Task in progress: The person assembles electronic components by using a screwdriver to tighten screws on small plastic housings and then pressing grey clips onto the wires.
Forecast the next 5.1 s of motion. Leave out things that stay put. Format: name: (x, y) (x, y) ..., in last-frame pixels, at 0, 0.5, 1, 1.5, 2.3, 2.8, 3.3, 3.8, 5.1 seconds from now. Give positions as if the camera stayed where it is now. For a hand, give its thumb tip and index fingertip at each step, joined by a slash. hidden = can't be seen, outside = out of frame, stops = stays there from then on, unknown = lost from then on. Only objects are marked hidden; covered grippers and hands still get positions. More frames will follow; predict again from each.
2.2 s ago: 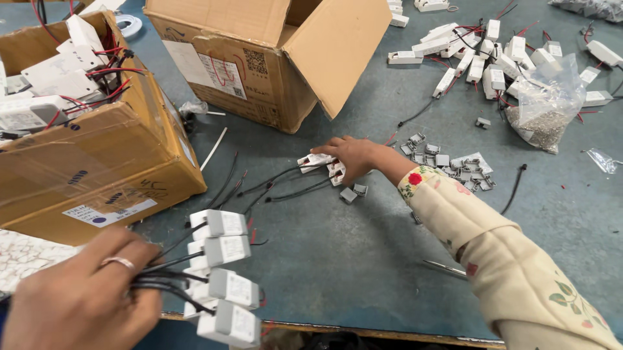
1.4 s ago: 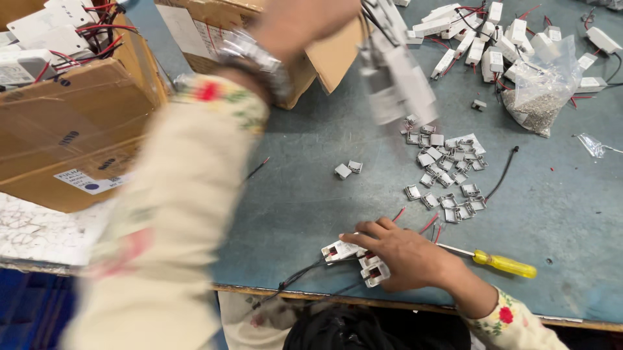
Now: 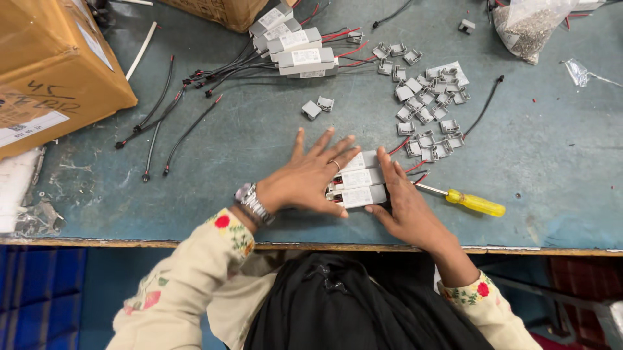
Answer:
white and grey wired module: (360, 161) (348, 166) (348, 166) (348, 166) (348, 166) (348, 166) (348, 166) (345, 157) (345, 162)
yellow-handled screwdriver: (460, 198) (460, 198) (460, 198) (460, 198) (492, 201) (576, 213) (527, 192) (523, 180) (523, 180)
black cable with connector and red tip: (190, 131) (190, 131) (187, 134) (185, 136) (279, 186) (183, 128) (178, 136) stops
small grey plastic clip: (311, 109) (311, 109) (311, 109) (311, 109) (311, 109) (311, 109) (314, 117) (330, 151) (325, 164)
left hand: (346, 216)/(354, 145) (347, 220)/(343, 200) (213, 133)/(207, 126) (214, 115)/(209, 114) (314, 169)/(314, 167) (225, 110)/(220, 107) (326, 129)/(315, 102) (338, 166)/(336, 153) (336, 171)/(326, 174)
right hand: (368, 209)/(385, 153) (462, 159)/(474, 139) (442, 188)/(468, 157) (431, 214)/(411, 205) (512, 216)/(523, 202) (606, 194)/(612, 179) (507, 171)/(512, 149) (359, 171)/(350, 150) (346, 176)/(339, 159)

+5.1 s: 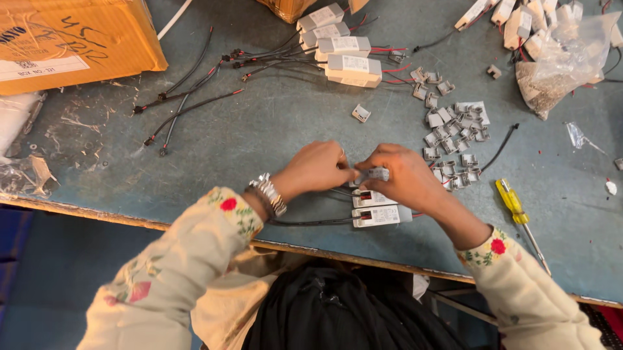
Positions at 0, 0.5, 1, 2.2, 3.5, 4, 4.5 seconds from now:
white and grey wired module: (374, 175) (379, 173) (386, 169) (380, 169) (377, 166) (390, 161) (345, 89)
yellow-handled screwdriver: (523, 223) (523, 223) (523, 223) (547, 185) (405, 140) (507, 175) (491, 177)
small grey plastic clip: (354, 173) hidden hidden (359, 167) (362, 165) (371, 158) (326, 90)
left hand: (352, 180)/(340, 181) (360, 182)/(343, 186) (358, 180)/(343, 184) (346, 167)/(343, 167) (348, 164)/(346, 160) (360, 160)/(356, 155) (319, 94)/(324, 85)
right hand: (364, 188)/(359, 169) (364, 187)/(360, 172) (363, 186)/(358, 170) (595, 182)/(575, 177) (411, 139)/(407, 154) (531, 186)/(480, 186) (515, 185)/(473, 185)

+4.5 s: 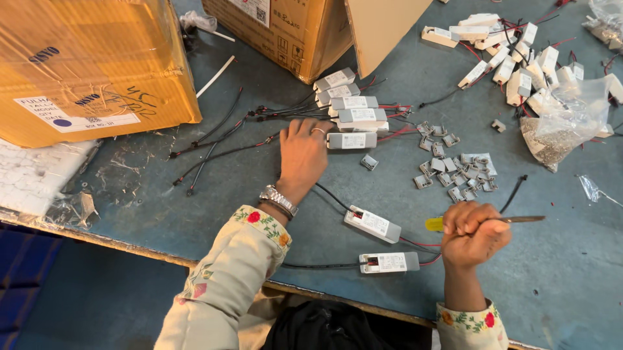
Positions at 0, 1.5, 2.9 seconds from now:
white and grey wired module: (351, 141) (334, 147) (334, 147)
white and grey wired module: (372, 225) (365, 207) (367, 213)
yellow-handled screwdriver: (482, 222) (443, 228) (443, 228)
small grey plastic clip: (335, 141) (320, 152) (320, 152)
small grey plastic clip: (369, 162) (394, 205) (365, 211)
left hand: (329, 143)/(334, 135) (350, 204)/(348, 207) (352, 208)/(352, 213)
right hand: (505, 230)/(469, 229) (374, 197)/(369, 187) (362, 222)/(365, 198)

